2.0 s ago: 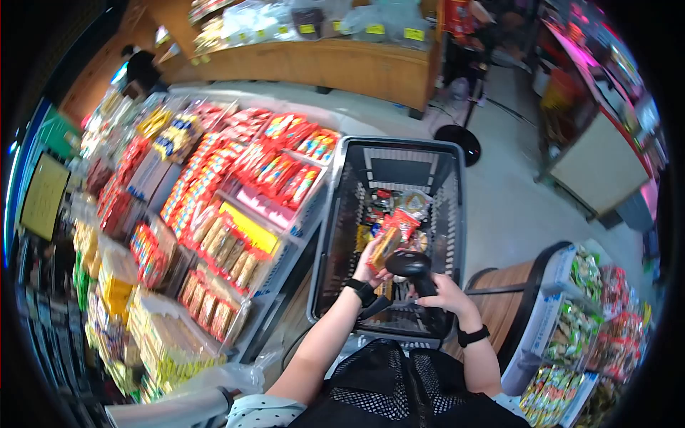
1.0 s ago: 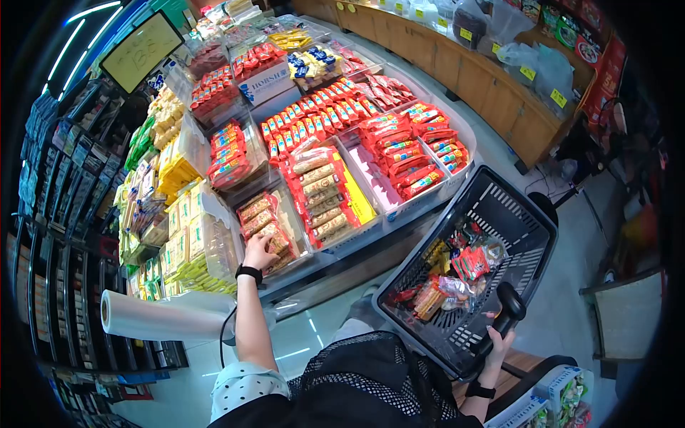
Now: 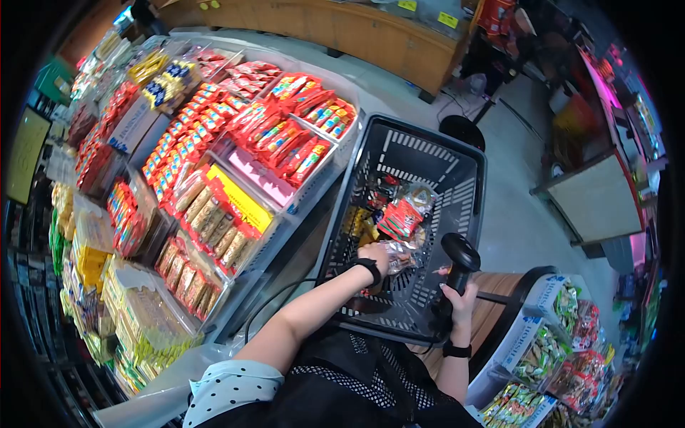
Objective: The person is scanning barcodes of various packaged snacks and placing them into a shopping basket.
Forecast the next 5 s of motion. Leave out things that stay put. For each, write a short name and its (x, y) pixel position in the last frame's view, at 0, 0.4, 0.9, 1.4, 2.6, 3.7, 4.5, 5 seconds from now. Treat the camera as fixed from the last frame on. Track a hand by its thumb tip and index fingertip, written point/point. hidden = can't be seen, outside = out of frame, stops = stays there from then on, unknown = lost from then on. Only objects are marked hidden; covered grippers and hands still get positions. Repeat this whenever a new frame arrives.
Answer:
black handheld barcode scanner: (460, 258) (460, 253) (456, 253) (454, 259) (423, 271) (452, 274) (451, 269) (459, 263)
slim grain bar with red ends: hidden hidden (364, 250) (388, 226) (376, 251) (271, 199) (190, 196) (190, 196)
left hand: (389, 261)/(379, 252) (383, 251)/(364, 236) (374, 247)/(366, 253) (376, 212)/(378, 215) (373, 229)/(390, 238) (262, 228)/(258, 197) (189, 199)/(182, 182) (380, 261)/(371, 251)
right hand: (445, 285)/(448, 270) (444, 281)/(451, 262) (440, 281)/(446, 263) (438, 288)/(444, 271) (416, 303)/(426, 285) (434, 297)/(438, 287) (433, 295)/(437, 285) (439, 290)/(443, 278)

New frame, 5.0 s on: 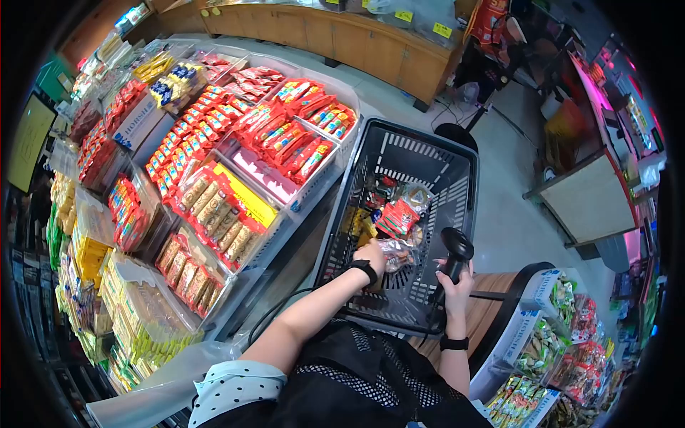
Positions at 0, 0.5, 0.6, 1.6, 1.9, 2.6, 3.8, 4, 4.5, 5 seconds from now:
black handheld barcode scanner: (457, 249) (457, 247) (456, 246) (444, 251) (439, 256) (445, 263) (450, 268) (454, 266) (453, 256) (458, 250)
golden brittle pack with red ends: (374, 276) (376, 276) (376, 276) (397, 222) (404, 224) (354, 194) (186, 290) (182, 272) stops
left hand: (381, 255)/(372, 245) (385, 263)/(383, 246) (383, 265)/(382, 249) (379, 221)/(386, 220) (386, 223)/(391, 218) (323, 218)/(328, 204) (187, 299)/(179, 300) (193, 274)/(183, 281) (244, 249)/(216, 244) (393, 256)/(377, 253)
right hand: (439, 275)/(443, 264) (441, 272)/(447, 260) (439, 272)/(446, 260) (432, 279)/(441, 264) (430, 286)/(437, 270) (432, 293)/(438, 282) (439, 296)/(446, 283) (441, 297)/(447, 282) (442, 287)/(450, 271) (450, 278)/(459, 262)

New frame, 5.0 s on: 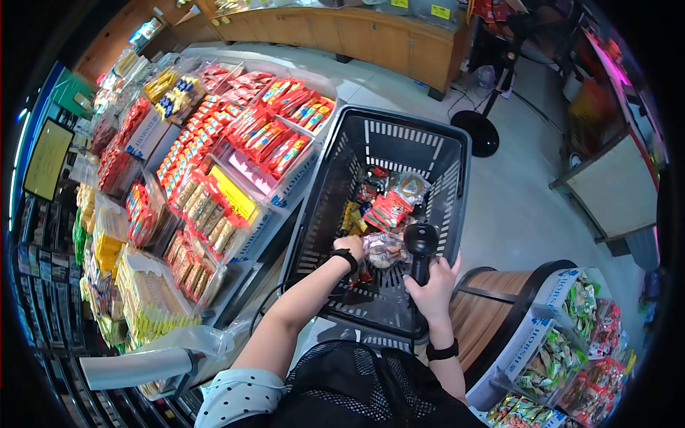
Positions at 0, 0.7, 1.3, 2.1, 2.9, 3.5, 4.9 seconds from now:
black handheld barcode scanner: (421, 245) (413, 242) (405, 235) (398, 239) (404, 244) (398, 248) (405, 229)
slim grain bar with red ends: (353, 260) (332, 218) (367, 243) (374, 229) (285, 187) (185, 185) (190, 188)
red snack bar with blue and yellow label: hidden (363, 266) (363, 266) (363, 266) (363, 266) (363, 266) (360, 249)
left hand: (371, 251)/(355, 248) (330, 186)/(347, 183) (378, 212)/(383, 219) (364, 199)/(383, 203) (233, 195)/(230, 164) (171, 201)/(165, 184) (354, 270)/(355, 262)
right hand: (409, 277)/(421, 259) (402, 273)/(417, 254) (395, 266)/(407, 246) (388, 275)/(400, 253) (383, 276)/(398, 257) (379, 279)/(391, 266) (389, 259)/(407, 239)

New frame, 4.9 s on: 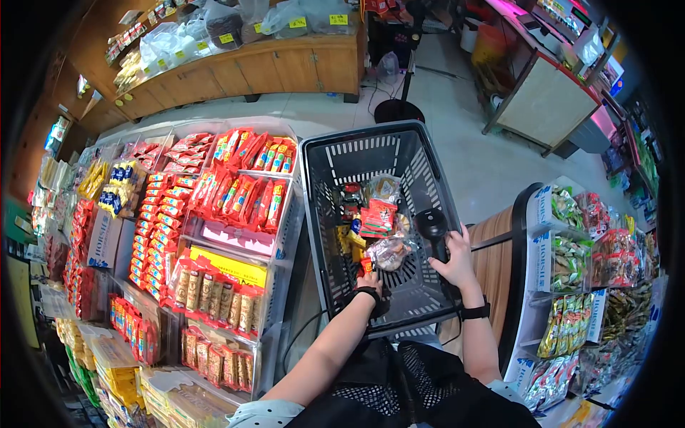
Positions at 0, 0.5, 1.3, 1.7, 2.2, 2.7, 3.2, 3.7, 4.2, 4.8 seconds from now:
black handheld barcode scanner: (432, 228) (431, 228) (427, 227) (423, 230) (417, 242) (421, 244) (425, 234) (429, 227) stops
red snack bar with blue and yellow label: (367, 267) (365, 265) (394, 225) (394, 229) (389, 217) (265, 207) (273, 205) stops
red wrapped snack bar: (356, 294) (356, 294) (356, 294) (356, 294) (356, 294) (356, 294) (356, 294) (355, 281) (354, 269) (361, 270)
left hand: (381, 287)/(376, 280) (371, 283)/(362, 266) (396, 234)/(387, 220) (391, 238)/(385, 224) (372, 235)/(361, 220) (237, 233)/(227, 220) (272, 206)/(263, 195) (378, 250)/(371, 255) (371, 264)/(358, 264) (375, 266)/(365, 268)
right hand: (432, 258)/(437, 235) (429, 260)/(436, 239) (429, 258)/(436, 242) (426, 262)/(432, 243) (416, 274)/(424, 255) (422, 276)/(431, 261) (427, 266)/(434, 246) (429, 257)/(434, 238) stops

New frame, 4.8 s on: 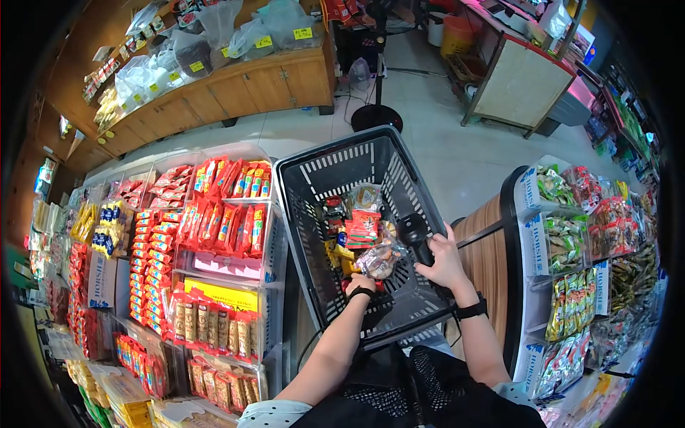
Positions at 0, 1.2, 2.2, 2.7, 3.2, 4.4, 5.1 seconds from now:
dark gray shopping basket cart: (364, 233) (364, 233) (364, 233) (364, 233) (364, 233) (361, 206) (351, 150)
black handheld barcode scanner: (414, 233) (411, 233) (403, 235) (404, 240) (410, 238) (408, 203) (385, 128)
red wrapped snack bar: (353, 284) (376, 223) (380, 224) (304, 211) (227, 230) (239, 229) (239, 229)
left hand: (367, 277)/(357, 280) (377, 233)/(368, 229) (369, 232)/(370, 224) (282, 231)/(286, 220) (226, 240)/(216, 235) (304, 278)/(284, 256) (313, 200)/(285, 186)
right hand: (419, 265)/(424, 244) (417, 265)/(422, 244) (409, 265)/(413, 244) (410, 270)/(414, 250) (415, 269)/(420, 250) (406, 235)/(407, 225) (389, 149)/(396, 138)

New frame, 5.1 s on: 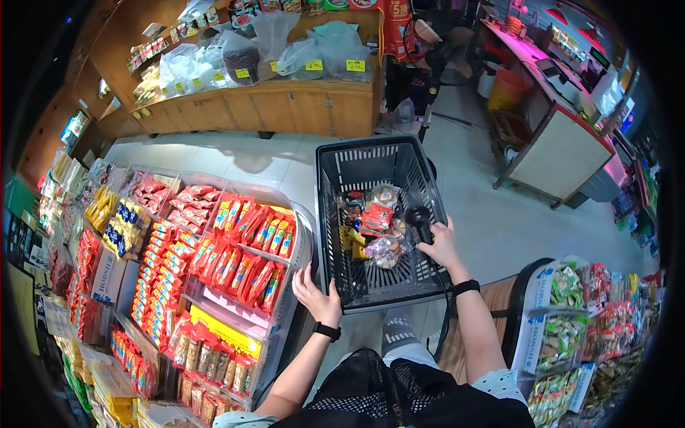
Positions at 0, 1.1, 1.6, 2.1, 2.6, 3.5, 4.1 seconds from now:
dark gray shopping basket cart: (380, 223) (375, 179) (341, 138) (341, 132) (337, 137) (262, 122) (257, 123)
black handheld barcode scanner: (420, 220) (410, 157) (368, 107) (366, 94) (361, 102) (275, 90) (272, 89)
left hand: (331, 282)/(307, 267) (344, 233)/(346, 215) (327, 175)/(328, 163) (339, 157)/(336, 152) (334, 164)/(332, 156) (260, 136)/(256, 132) (255, 129)/(252, 128)
right hand: (418, 245)/(427, 233) (410, 177)/(411, 169) (374, 122)/(372, 117) (375, 104)/(369, 100) (368, 114)/(367, 111) (284, 97)/(285, 95) (281, 95)/(279, 91)

